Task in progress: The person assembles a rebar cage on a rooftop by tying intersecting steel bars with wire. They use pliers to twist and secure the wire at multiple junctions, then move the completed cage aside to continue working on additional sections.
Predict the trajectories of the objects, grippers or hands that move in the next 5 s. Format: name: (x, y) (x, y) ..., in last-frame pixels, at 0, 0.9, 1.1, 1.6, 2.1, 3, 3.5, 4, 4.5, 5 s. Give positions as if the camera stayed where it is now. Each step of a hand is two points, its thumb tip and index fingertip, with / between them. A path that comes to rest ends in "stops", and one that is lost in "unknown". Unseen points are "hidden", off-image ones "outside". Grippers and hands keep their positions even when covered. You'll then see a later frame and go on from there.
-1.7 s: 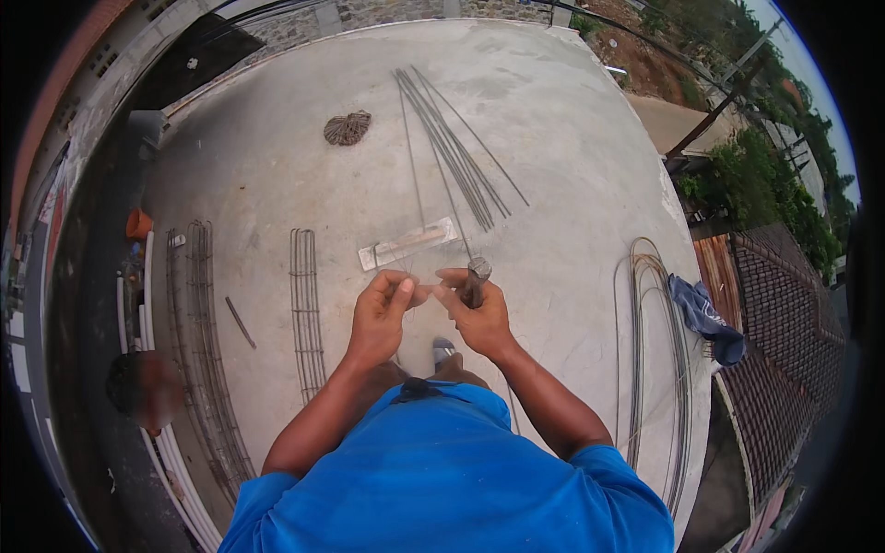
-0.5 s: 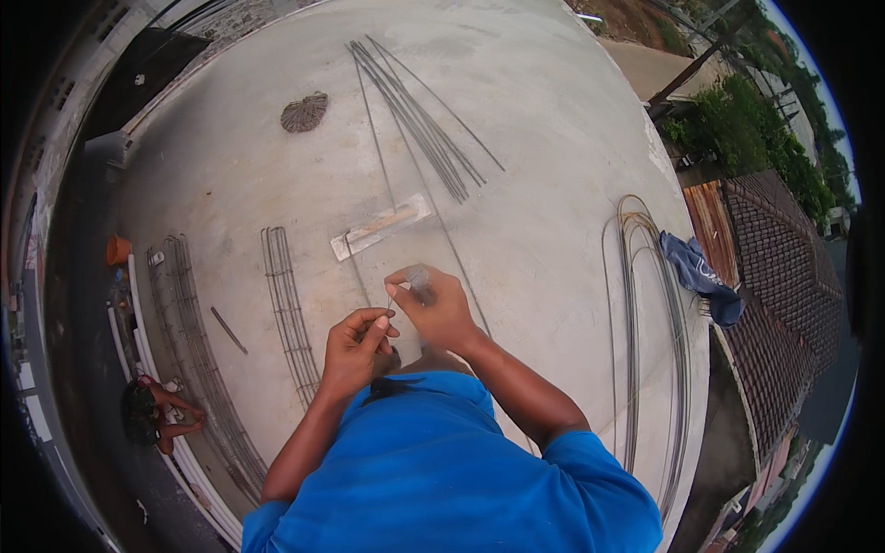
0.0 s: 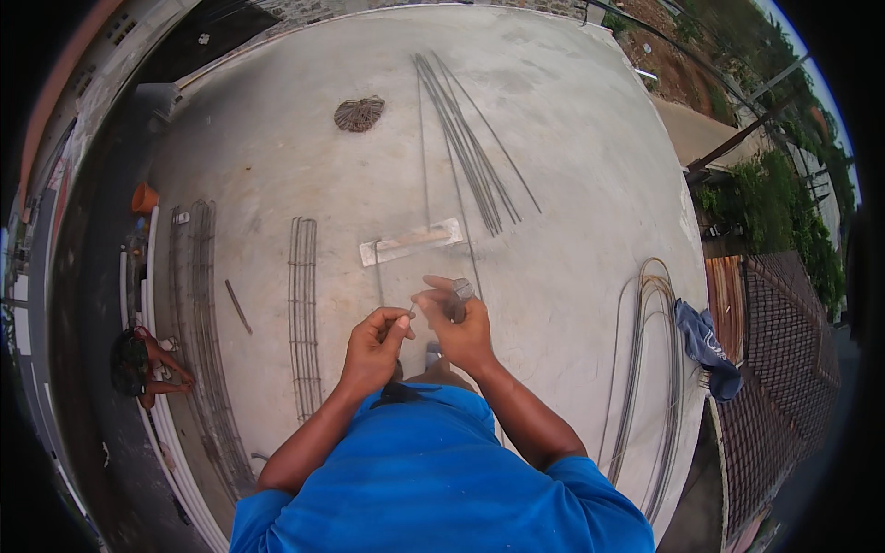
metal pincer pliers with black handles: (458, 300) (435, 311) (434, 293) (426, 249) (347, 216) (335, 250) (358, 211) (349, 216) stops
long thin tie wire: (412, 306) (383, 308) (371, 301) (282, 262) (217, 251) (215, 296) (228, 293) (244, 288) (201, 327) (232, 380)
left hand: (407, 320)/(412, 319) (381, 319)/(384, 316) (366, 313)/(372, 311) (272, 277)/(282, 272) (209, 272)/(211, 267) (215, 300)/(221, 305) (259, 305)/(266, 307) (247, 283)/(253, 294) (259, 387)/(278, 403) (244, 521)/(265, 532)
right hand: (424, 295)/(422, 287) (387, 306)/(386, 297) (371, 298)/(371, 294) (284, 246)/(293, 253) (221, 226)/(225, 224) (265, 242)/(263, 238) (296, 220)/(289, 212) (250, 271)/(237, 284) (151, 251)/(143, 262) (133, 206)/(138, 207)

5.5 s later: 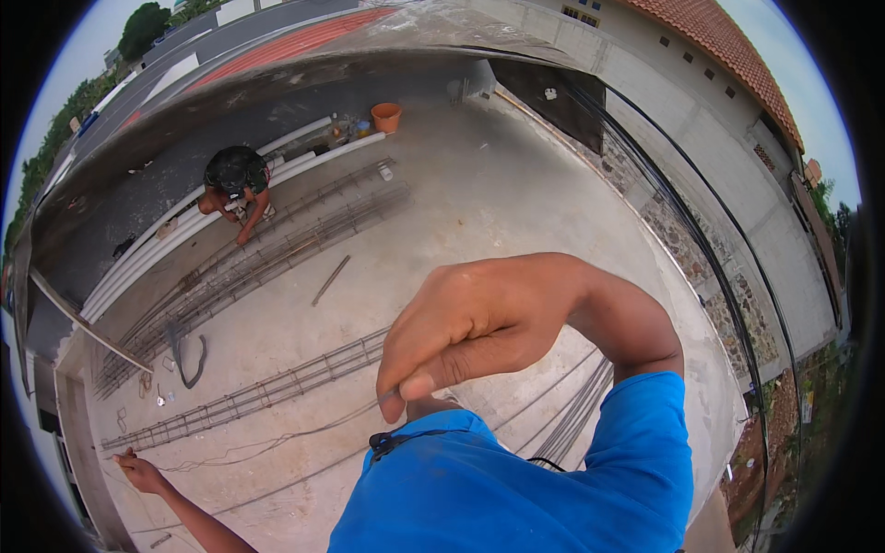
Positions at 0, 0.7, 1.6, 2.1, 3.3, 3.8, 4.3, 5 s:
long thin tie wire: (263, 445) (267, 426) (264, 468) (281, 441) (409, 288) (378, 325) (407, 331) (363, 374)
left hand: (116, 451)/(126, 449) (89, 449)/(84, 443) (91, 457)/(82, 452) (138, 462)/(140, 474) (415, 309)/(420, 315) (360, 373)/(364, 382) (402, 363)/(405, 364) (363, 368)/(364, 368)
right hand: (404, 320)/(387, 332) (453, 354)/(445, 367) (449, 347)/(440, 346) (435, 285)/(426, 301) (399, 252)/(407, 251) (385, 269)/(385, 269) (371, 315)/(373, 319) (364, 375)/(366, 378)

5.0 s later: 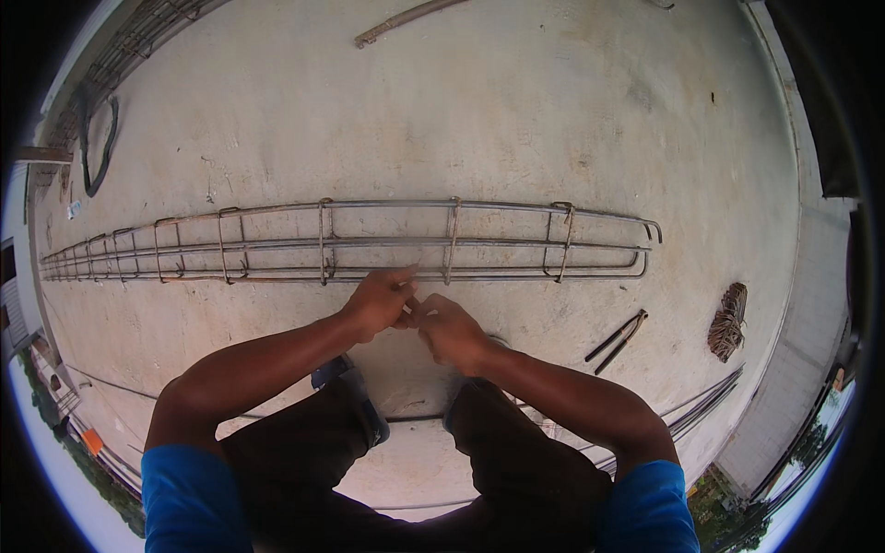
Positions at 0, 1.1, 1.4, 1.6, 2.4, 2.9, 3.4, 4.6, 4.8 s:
long thin tie wire: (413, 301) (437, 257) (427, 255) (425, 246) (458, 238) (455, 275) (447, 285) (446, 255) (443, 255)
left hand: (420, 285)/(418, 271) (427, 229)/(417, 236) (434, 230)/(422, 240) (430, 225)/(424, 229) (455, 223)/(449, 219) (432, 267)/(431, 249) (441, 264)/(438, 255) (435, 228)/(426, 240) (439, 232)/(429, 242)
right hand: (418, 317)/(418, 323) (441, 282)/(445, 288) (439, 285)/(437, 278) (439, 283)/(435, 273) (446, 250)/(455, 236) (454, 237)/(450, 229) (455, 226)/(456, 225) (463, 257)/(457, 249) (462, 254)/(456, 250)

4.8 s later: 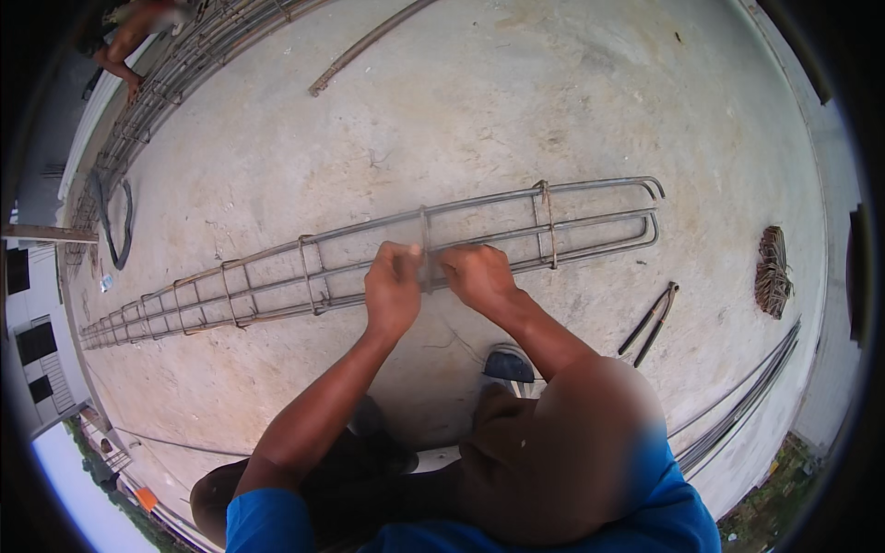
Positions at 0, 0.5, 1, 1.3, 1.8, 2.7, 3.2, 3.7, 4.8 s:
long thin tie wire: (429, 268) (425, 267) (434, 302) (432, 307) (429, 257) (426, 269) (427, 267) (431, 264) (434, 247)
left hand: (415, 245)/(411, 258) (413, 274)/(409, 272) (410, 278)/(419, 261) (409, 272)/(418, 262) (406, 256)/(417, 259) (415, 256)/(409, 260) (424, 265)/(414, 258) (430, 259)/(415, 250) (443, 254)/(433, 249)
right hand: (449, 264)/(443, 262) (440, 253)/(431, 242) (444, 235)/(439, 231) (438, 242)/(430, 232) (445, 263)/(442, 258) (446, 253)/(447, 249) (433, 261)/(433, 231) (435, 241)/(434, 217) (432, 238)/(438, 237)

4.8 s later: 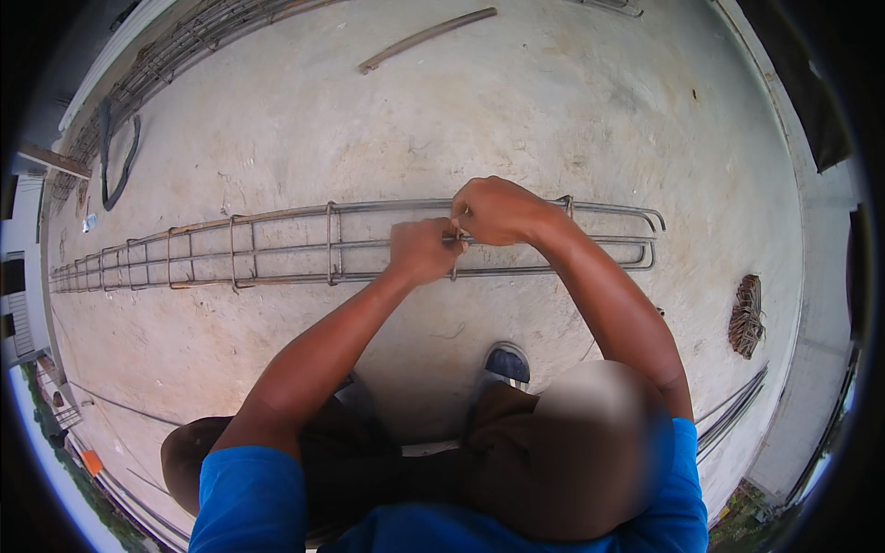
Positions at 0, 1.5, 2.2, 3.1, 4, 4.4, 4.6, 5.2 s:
metal pincer pliers with black handles: (644, 335) (644, 335) (644, 335) (646, 348) (531, 225) (518, 223) (517, 226) (514, 207)
long thin tie wire: (460, 238) (463, 251) (475, 246) (546, 267) (512, 250) (509, 246) (507, 248) (526, 250)
left hand: (466, 247)/(453, 242) (463, 243)/(454, 239) (465, 253)/(465, 256) (502, 229)/(501, 229) (521, 233)/(528, 232) (518, 228)/(528, 229) (517, 226)/(527, 229) (511, 226)/(535, 228)
right hand: (466, 227)/(469, 228) (480, 281)/(474, 275) (494, 237)/(496, 238) (632, 354)/(634, 359) (579, 222)/(573, 190) (568, 222)/(566, 195) (567, 227)/(567, 203) (559, 181)/(546, 174)

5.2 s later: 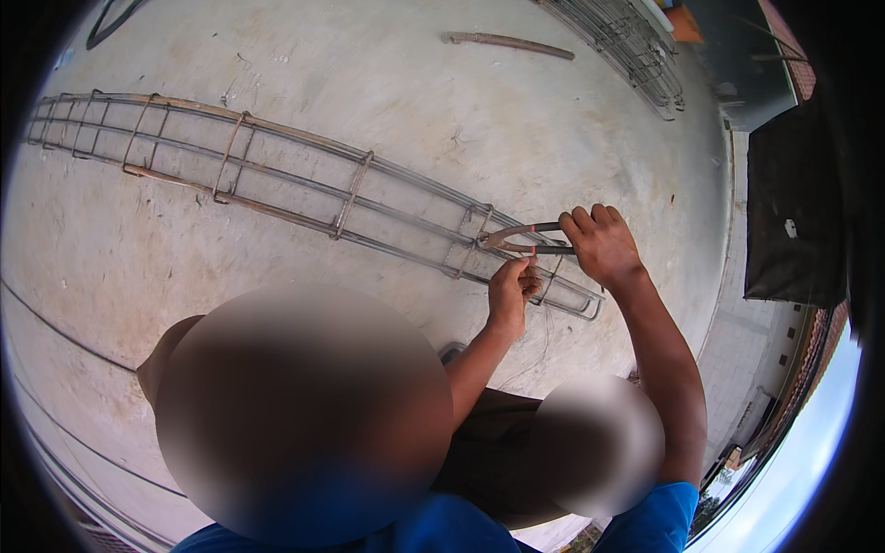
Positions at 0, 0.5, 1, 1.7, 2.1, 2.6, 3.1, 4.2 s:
metal pincer pliers with black handles: (536, 239) (528, 272) (543, 253) (542, 274) (543, 284) (550, 286) (563, 251) (508, 269)
long thin tie wire: (519, 274) (535, 338) (575, 325) hidden hidden hidden (518, 337) (94, 256)
left hand: (518, 249)/(531, 258) (531, 245)/(540, 253) (536, 231)/(542, 237) (524, 233)/(535, 247) (527, 250)/(533, 263) (540, 240)/(555, 265) (570, 224)/(578, 237) unknown
right hand: (580, 236)/(574, 226) (536, 318)/(574, 319) (588, 257)/(578, 228) (567, 306)/(576, 301) (558, 322)/(574, 316) (536, 344)/(542, 341) (517, 290)/(538, 252) (502, 292)/(525, 268)

